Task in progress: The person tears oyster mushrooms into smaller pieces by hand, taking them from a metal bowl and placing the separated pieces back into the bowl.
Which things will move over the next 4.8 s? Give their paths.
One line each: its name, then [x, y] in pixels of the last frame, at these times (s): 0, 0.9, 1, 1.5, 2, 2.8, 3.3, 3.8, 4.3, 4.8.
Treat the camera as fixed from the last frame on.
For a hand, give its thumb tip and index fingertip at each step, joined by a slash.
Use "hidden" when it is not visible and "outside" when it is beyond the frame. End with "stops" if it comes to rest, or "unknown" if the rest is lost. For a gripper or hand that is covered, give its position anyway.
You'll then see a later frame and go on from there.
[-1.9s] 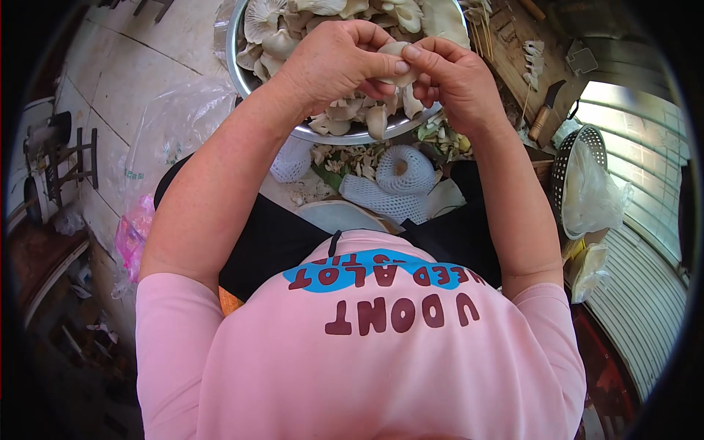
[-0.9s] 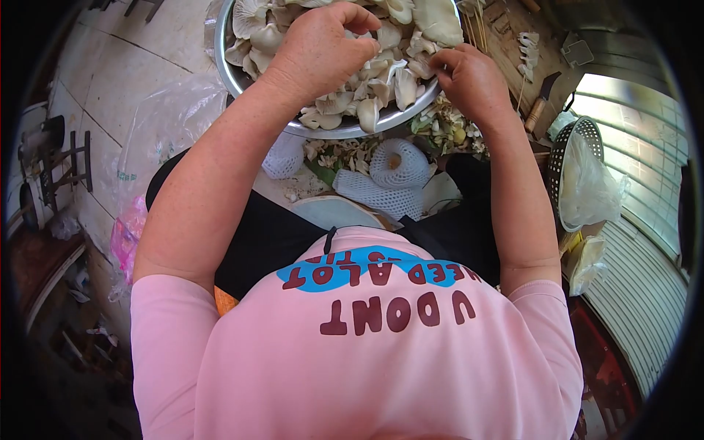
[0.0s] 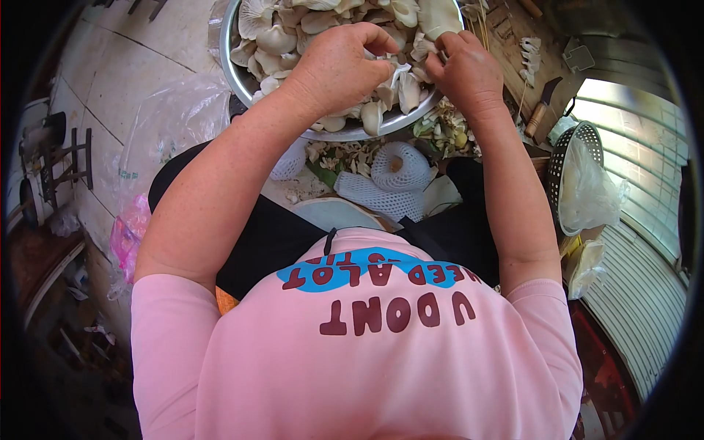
pale oyster mushroom: [424, 47] [406, 60] [407, 61] [367, 31] [384, 48] [349, 32] hidden hidden hidden hidden
ribbed oyster mushroom piece: hidden hidden hidden hidden hidden hidden [419, 61] [415, 62] [403, 51] [408, 69]
left hand: [386, 67]/[386, 50] [407, 63]/[402, 54] [405, 61]/[398, 55] [370, 21]/[366, 19] [401, 40]/[387, 44] [372, 40]/[361, 37] [372, 69]/[376, 56] [404, 74]/[415, 48] [414, 69]/[400, 54] [411, 77]/[403, 65]
right hand: [433, 55]/[445, 50] [410, 52]/[407, 52] [410, 51]/[409, 54] [470, 21]/[456, 23] [422, 40]/[407, 37] [421, 39]/[412, 26] [440, 66]/[444, 59] [433, 53]/[431, 61] [419, 54]/[411, 54] [419, 56]/[408, 57]

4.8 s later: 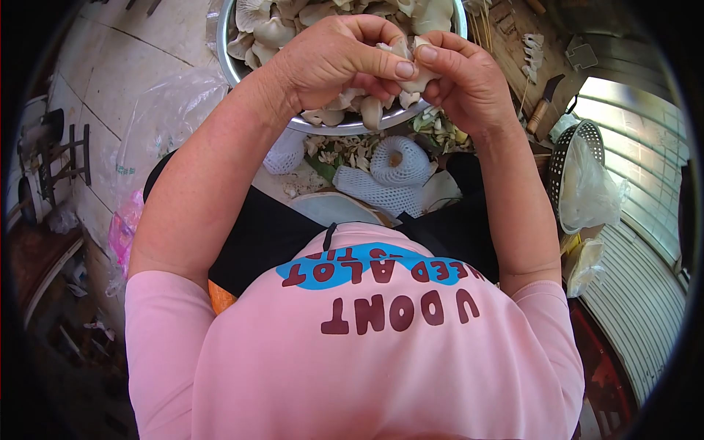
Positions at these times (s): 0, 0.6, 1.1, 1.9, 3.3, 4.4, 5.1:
large gray oyster mushroom: [432, 15] [432, 15] [428, 14] [415, 67] [399, 63] [376, 24] [417, 44]
left hand: [412, 71]/[404, 58] [380, 45]/[370, 19] [376, 43]/[370, 26] [438, 54]/[426, 33] [413, 52]/[412, 30] [387, 22]/[374, 6] [403, 41]/[394, 34]
right hand: [420, 50]/[409, 51] [441, 39]/[447, 28] [436, 2]/outside [442, 41]/[438, 37] [425, 32]/[414, 19] [457, 9]/[452, 12] [416, 28]/[409, 31]

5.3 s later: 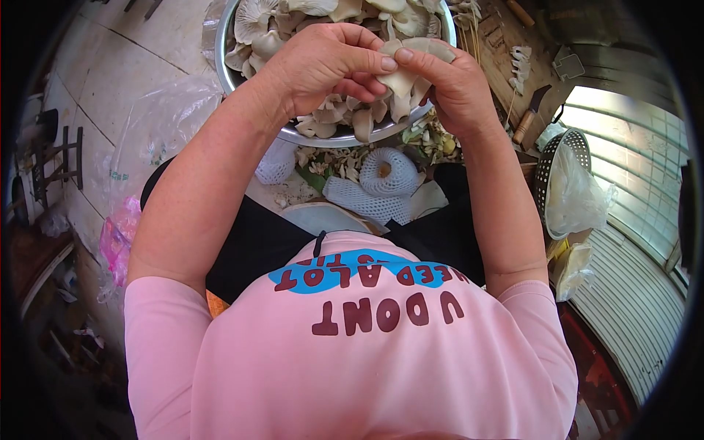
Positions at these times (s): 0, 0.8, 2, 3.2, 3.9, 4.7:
round oyster mushroom with white stem: [410, 21] [410, 21] [393, 37] [407, 51] [455, 40] hidden
oval cream oyster mushroom: [386, 4] [386, 4] [386, 4] [386, 4] [386, 4] outside
left hand: [392, 62]/[384, 58] [359, 52]/[358, 30] [386, 36]/[385, 32] [397, 56]/[389, 45] [364, 27]/[359, 23] [343, 0]/[356, 22]
right hand: [404, 52]/[396, 52] [424, 62]/[435, 58] [423, 40]/[424, 26] [399, 50]/[397, 46] [444, 29]/[445, 30] [404, 10]/outside

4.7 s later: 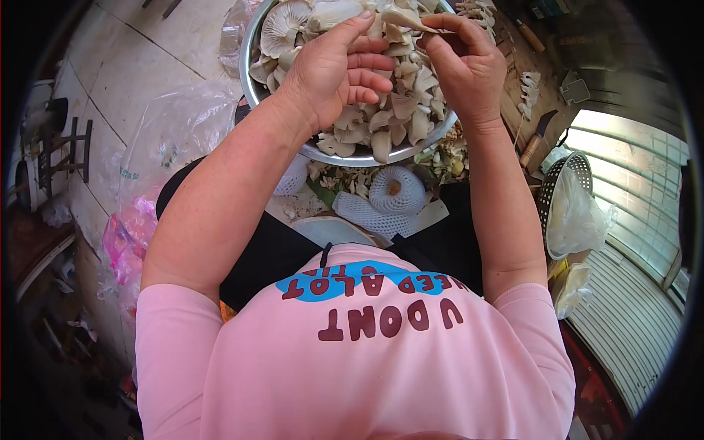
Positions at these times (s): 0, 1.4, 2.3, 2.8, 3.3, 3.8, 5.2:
oval cream oyster mushroom: [405, 20] [386, 34] [429, 88] [424, 65] [380, 35] hidden hidden
small gray oyster mushroom: hidden hidden hidden hidden hidden [356, 24] [463, 58]
left hand: [377, 27]/[386, 48] [411, 49]/[397, 33] [424, 91]/[424, 71] [409, 63]/[400, 54] [386, 45]/[379, 42] [344, 18]/[344, 12] [407, 81]/[401, 70]
right hand: [431, 41]/[426, 26] [466, 53]/[463, 48] [437, 76]/[426, 64] [448, 62]/[441, 61] [480, 53]/[473, 53] [436, 65]/[447, 47] [479, 45]/[469, 44]

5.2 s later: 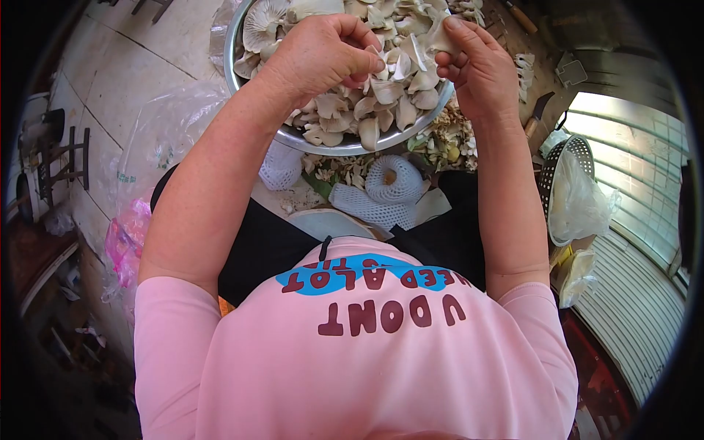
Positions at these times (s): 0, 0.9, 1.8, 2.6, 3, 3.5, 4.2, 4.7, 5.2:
broad cream oyster mushroom: [316, 7] [335, 15] [368, 16] [312, 13] stops
small round cream oyster mushroom: hidden hidden [409, 35] [401, 37] [400, 33] [360, 16] [421, 66] [386, 41] [400, 57]
left hand: [386, 64]/[380, 53] [324, 17]/[311, 5] [367, 6]/[379, 13] [396, 38]/[391, 33] [393, 28]/[389, 31] [352, 7]/[358, 12] [424, 85]/[413, 70] [390, 49]/[390, 39] [396, 76]/[392, 29]
right hand: [459, 22]/[450, 22] [396, 60]/[397, 49] [404, 53]/[395, 35] [415, 42]/[417, 25] [400, 48]/[403, 41] [421, 44]/[413, 37] [430, 72]/[428, 65] [452, 44]/[448, 44] [404, 54]/[397, 58]

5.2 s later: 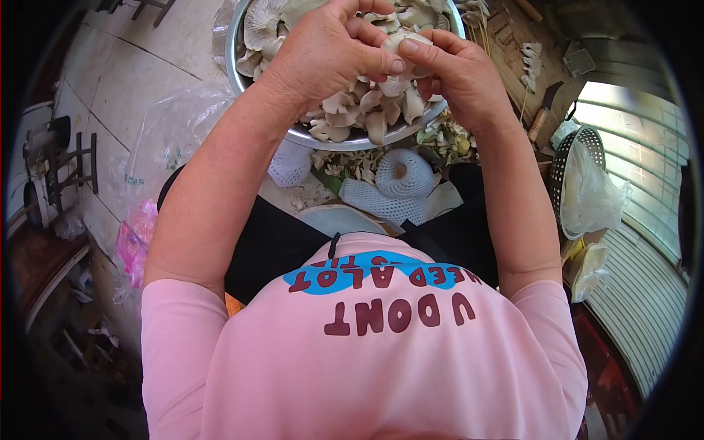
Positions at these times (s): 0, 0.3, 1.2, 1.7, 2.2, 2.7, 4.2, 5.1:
broad cream oyster mushroom: [303, 9] [303, 9] [322, 17] [346, 14] [382, 41] [333, 11] [409, 55] [411, 44]
left hand: [400, 68]/[393, 20] [391, 48]/[385, 4] [301, 1]/outside [345, 26]/[333, 16] [395, 50]/[386, 33] [350, 6]/[354, 10] [417, 90]/[403, 65] [373, 59]/[358, 32]
right hand: [407, 45]/[400, 49] [419, 35]/[403, 39] [428, 31]/[437, 17] [396, 43]/[398, 33] [408, 39]/[404, 41] [447, 20]/[442, 19] [410, 62]/[407, 58] [411, 44]/[415, 34]

